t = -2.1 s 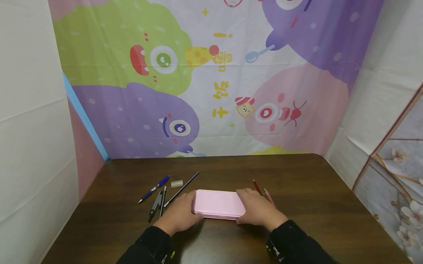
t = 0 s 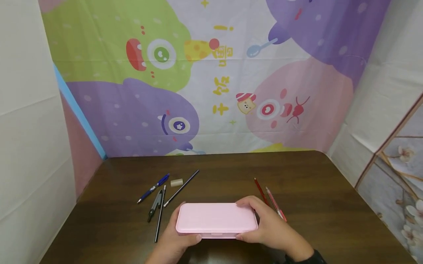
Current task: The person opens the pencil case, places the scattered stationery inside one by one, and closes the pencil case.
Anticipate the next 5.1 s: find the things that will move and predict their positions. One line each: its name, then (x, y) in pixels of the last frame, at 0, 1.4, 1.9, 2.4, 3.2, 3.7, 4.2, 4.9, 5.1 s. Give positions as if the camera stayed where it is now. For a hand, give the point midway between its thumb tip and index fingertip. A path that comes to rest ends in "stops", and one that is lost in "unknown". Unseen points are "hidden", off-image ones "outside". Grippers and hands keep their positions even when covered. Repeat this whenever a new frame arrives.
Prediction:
pink pencil case: (217, 220) (218, 224) (221, 225) (223, 223) (217, 221) (218, 223) (221, 228) stops
left hand: (193, 214) (195, 221) (197, 220) (199, 219) (193, 218) (194, 220) stops
right hand: (234, 216) (222, 230) (211, 228) (211, 223) (224, 217) (230, 218) (235, 223) (235, 221) (235, 220)

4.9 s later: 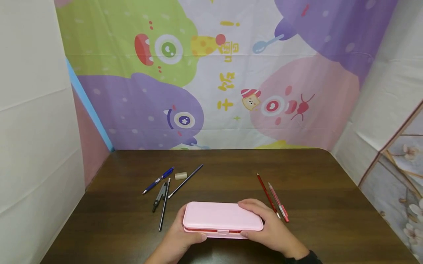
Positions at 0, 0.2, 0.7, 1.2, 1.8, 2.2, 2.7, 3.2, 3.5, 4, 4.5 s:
pink pencil case: (223, 220) (224, 220) (224, 221) (224, 226) (222, 229) (223, 229) (223, 227) stops
left hand: (200, 214) (200, 214) (201, 214) (200, 219) (199, 228) (200, 234) (200, 235) stops
right hand: (237, 214) (237, 213) (241, 210) (243, 205) (244, 205) (245, 202) (248, 196) (248, 191) (245, 192) (241, 194) (239, 200)

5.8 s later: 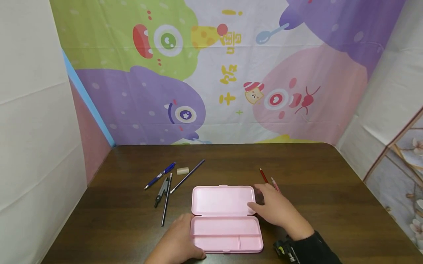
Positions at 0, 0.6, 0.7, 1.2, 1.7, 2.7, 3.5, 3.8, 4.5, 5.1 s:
red and clear pen: (278, 191) (278, 191) (278, 191) (278, 191) (281, 196) (280, 196) (255, 199) (246, 206) (226, 218) (230, 229)
right hand: (247, 190) (268, 182) (272, 182) (278, 185) (275, 193) (274, 195) (251, 197) (242, 202) (225, 215) (228, 224)

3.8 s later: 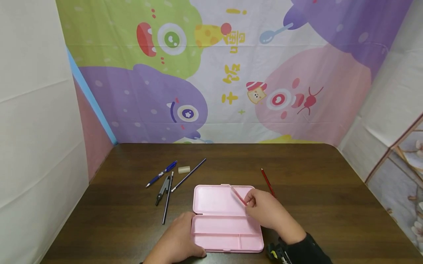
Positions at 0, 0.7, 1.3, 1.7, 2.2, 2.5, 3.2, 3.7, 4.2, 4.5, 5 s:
red and clear pen: (248, 205) (227, 217) (232, 228) (231, 230) stops
right hand: (243, 202) (226, 214) (229, 224) (228, 225) (225, 226) (225, 226) (226, 225) (240, 205) (262, 181) (266, 184) (268, 190)

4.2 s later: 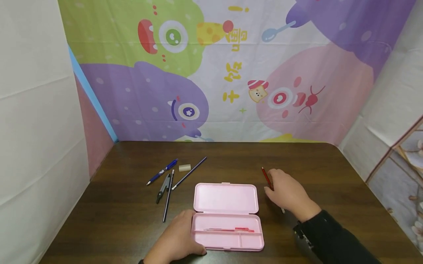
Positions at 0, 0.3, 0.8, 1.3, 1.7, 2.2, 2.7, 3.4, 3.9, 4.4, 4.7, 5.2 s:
red pencil: (271, 186) (272, 188) (273, 190) (271, 192) (269, 191) (266, 191) (257, 192) (235, 209) (228, 222) (227, 226) stops
right hand: (263, 180) (267, 183) (268, 189) (268, 193) (265, 191) (262, 190) (255, 193) (239, 208) (232, 217) (234, 222) stops

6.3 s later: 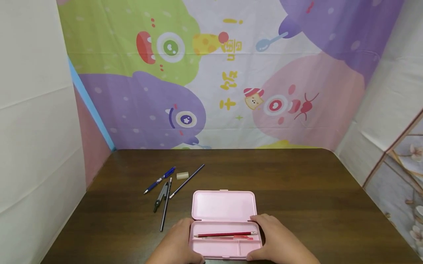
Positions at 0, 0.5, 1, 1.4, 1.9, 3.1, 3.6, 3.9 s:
left hand: (199, 239) (200, 239) (201, 237) (181, 224) (167, 199) (155, 183) (153, 182) (151, 182)

